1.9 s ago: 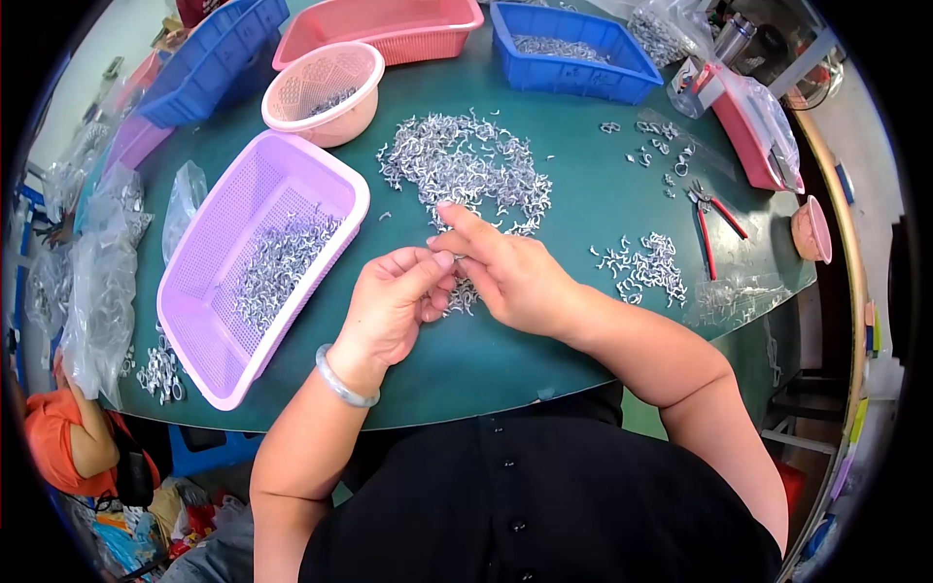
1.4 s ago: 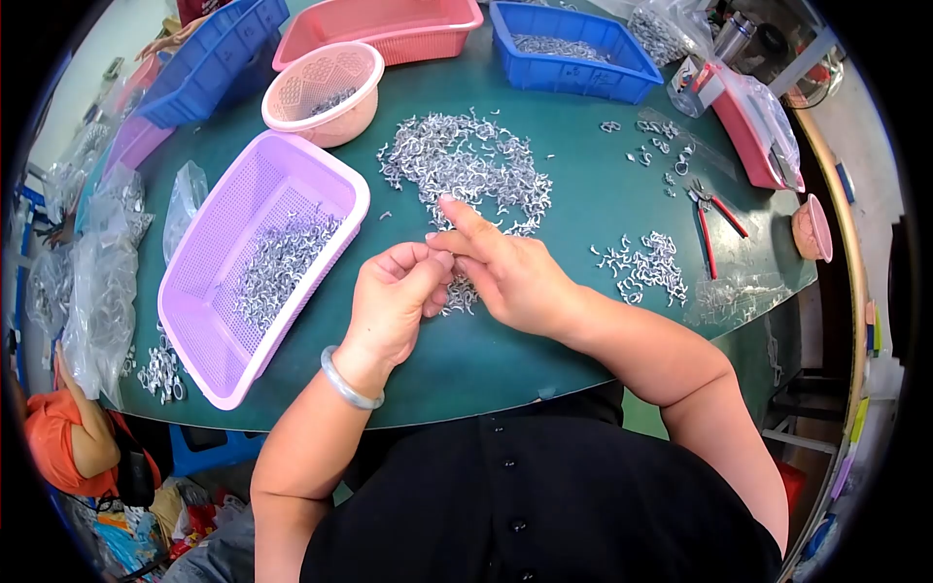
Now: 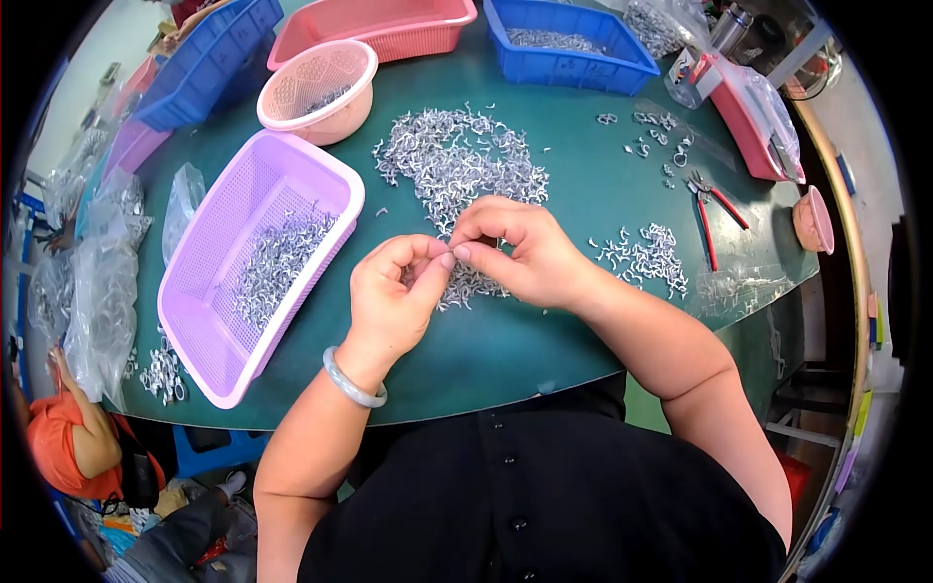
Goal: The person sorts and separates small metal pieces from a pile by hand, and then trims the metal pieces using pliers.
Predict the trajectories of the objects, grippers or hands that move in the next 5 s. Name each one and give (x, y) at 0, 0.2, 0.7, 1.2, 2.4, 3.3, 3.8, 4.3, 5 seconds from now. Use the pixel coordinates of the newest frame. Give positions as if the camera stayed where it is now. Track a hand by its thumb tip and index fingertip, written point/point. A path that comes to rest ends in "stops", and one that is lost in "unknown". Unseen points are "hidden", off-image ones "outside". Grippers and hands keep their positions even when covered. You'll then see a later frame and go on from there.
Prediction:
left hand: (448, 258)/(445, 254) (433, 245)/(448, 252) (438, 246)/(450, 264) (434, 250)/(444, 260) (442, 251)/(443, 261) (419, 242)/(428, 253) (418, 250)/(436, 257) (444, 254)/(450, 258) (447, 253)/(453, 253)
right hand: (465, 249)/(462, 249) (467, 244)/(464, 245) (464, 251)/(467, 249) (465, 249)/(465, 245) (462, 258)/(461, 253) (465, 252)/(454, 232) (469, 248)/(456, 230) (464, 248)/(455, 229) (467, 257)/(455, 247)

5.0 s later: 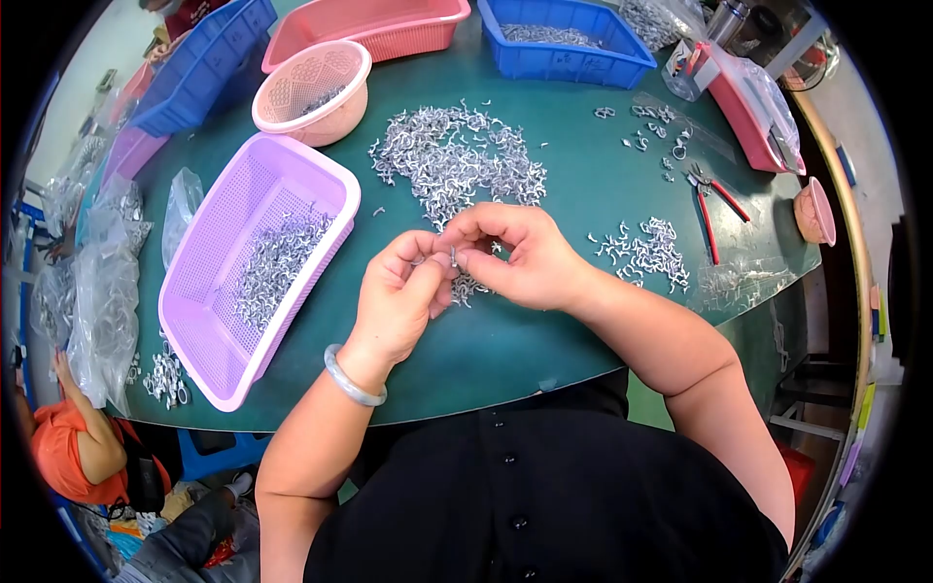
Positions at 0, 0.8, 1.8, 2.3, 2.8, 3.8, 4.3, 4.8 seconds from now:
small curved metal piece: (453, 258) (452, 242) (450, 252) (455, 261) (428, 252) hidden hidden hidden
left hand: (444, 252)/(450, 252) (426, 242)/(439, 246) (438, 251)/(451, 256) (446, 259)/(453, 256) (419, 252)/(429, 252) (432, 246)/(448, 260) (434, 247)/(439, 261) (438, 257)/(443, 263)
right hand: (464, 255)/(452, 246) (466, 244)/(455, 222) (468, 245)/(455, 224) (473, 259)/(476, 258) (462, 247)/(452, 247) (463, 246)/(445, 220) (466, 244)/(446, 212) (469, 242)/(450, 207)

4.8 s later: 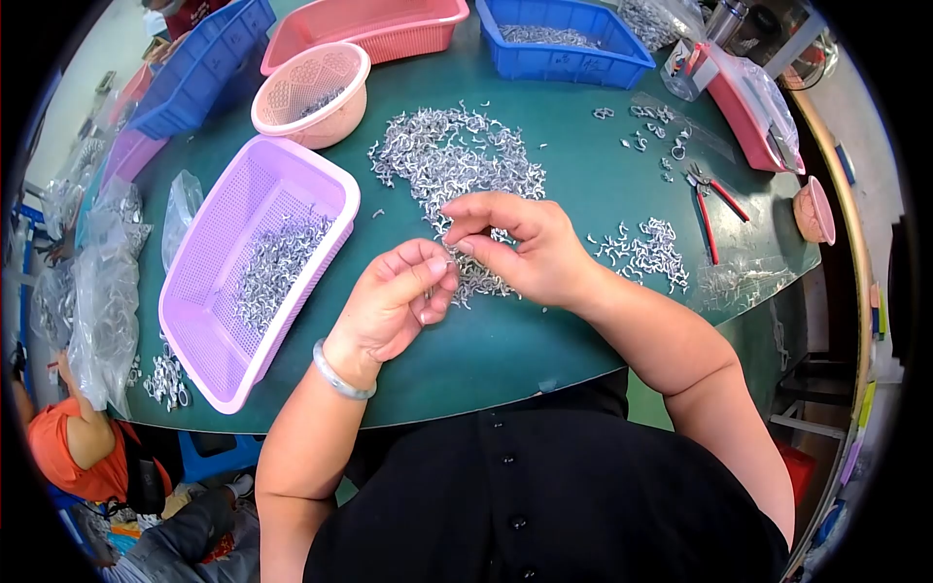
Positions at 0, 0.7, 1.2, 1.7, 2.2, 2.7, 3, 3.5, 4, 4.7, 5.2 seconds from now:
right hand: (468, 244)/(449, 209) (471, 246)/(452, 220) (480, 258)/(474, 253) (465, 239)/(459, 242) (460, 250)/(451, 251) (460, 241)/(446, 224) (464, 234)/(451, 226) (467, 239)/(449, 223) (460, 245)/(445, 230) (465, 227)/(459, 224) (464, 230)/(454, 232)

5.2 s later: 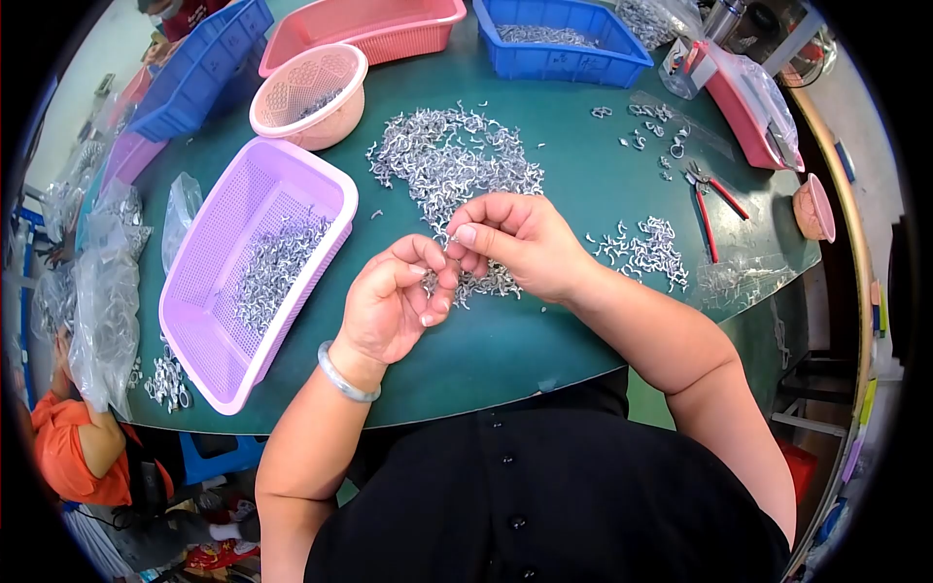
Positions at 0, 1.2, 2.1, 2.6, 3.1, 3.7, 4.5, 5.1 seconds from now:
small curved metal piece: (449, 240) (442, 250) (468, 227) (497, 213) hidden hidden hidden hidden
left hand: (419, 264)/(435, 262) (429, 250)/(440, 260) (424, 245)/(437, 259) (418, 244)/(430, 254) (418, 250)/(434, 242) (227, 257)/(233, 229) (330, 281)/(327, 258) (436, 232)/(442, 220)
right hand: (462, 230)/(452, 232) (458, 251)/(448, 242) (476, 214)/(468, 229) (510, 199)/(498, 220) (626, 219)/(621, 217) (491, 300)/(470, 276) (490, 288)/(476, 275) (469, 253)/(472, 241)

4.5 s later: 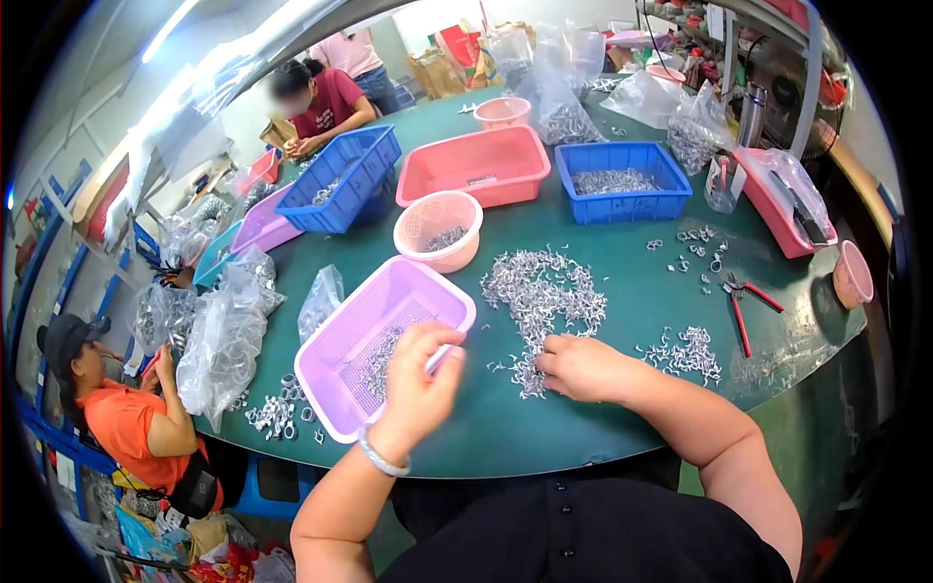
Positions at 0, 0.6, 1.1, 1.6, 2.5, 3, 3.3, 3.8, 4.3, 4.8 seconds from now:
left hand: (459, 357)/(459, 343) (525, 339)/(530, 333) (529, 348)/(532, 338) (534, 353)/(538, 344) (531, 353)/(534, 347) (526, 349)/(528, 350) stops
right hand: (558, 380)/(550, 371) (545, 354)/(548, 346) (554, 332)/(546, 329) (547, 354)/(537, 336) (539, 350)/(536, 357) (540, 349)/(542, 359) (540, 350)/(541, 361) (543, 342)/(541, 355) (542, 343)/(542, 353) (548, 350)/(538, 350)

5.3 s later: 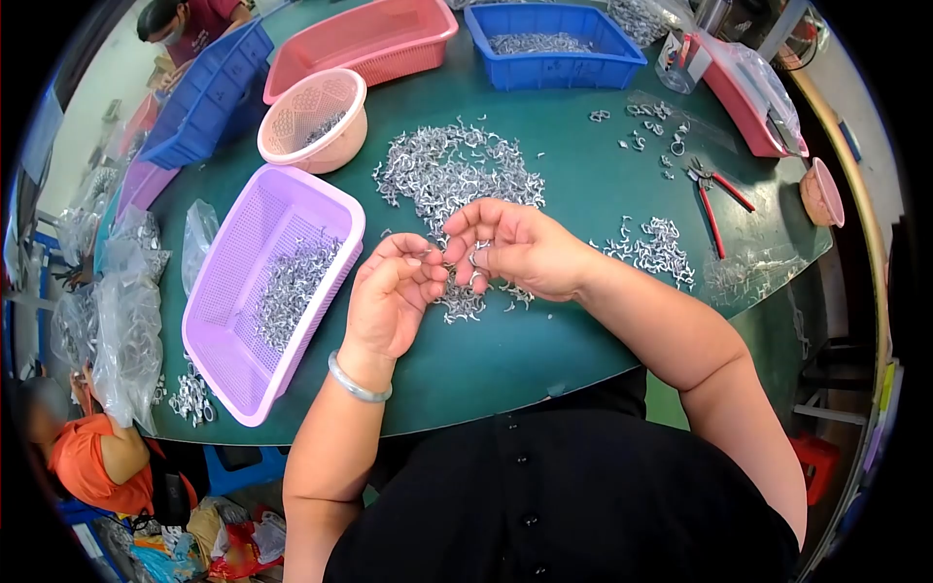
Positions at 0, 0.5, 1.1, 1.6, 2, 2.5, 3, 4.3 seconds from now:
handful of curved metal pieces: (478, 258) (480, 246) (487, 238) hidden hidden hidden (486, 268) (478, 271)
left hand: (412, 249)/(421, 244) (458, 264)/(465, 273) (438, 256)/(441, 260) (447, 261)/(446, 258) (432, 257)/(442, 253) (433, 255)/(440, 256) (423, 253)/(432, 253) (443, 263)/(447, 254)
right hand: (477, 258)/(449, 233) (477, 250)/(452, 224) (478, 238)/(462, 230) (463, 251)/(462, 262) (467, 255)/(462, 259) (465, 252)/(455, 258) (478, 254)/(453, 236) (467, 245)/(445, 242)

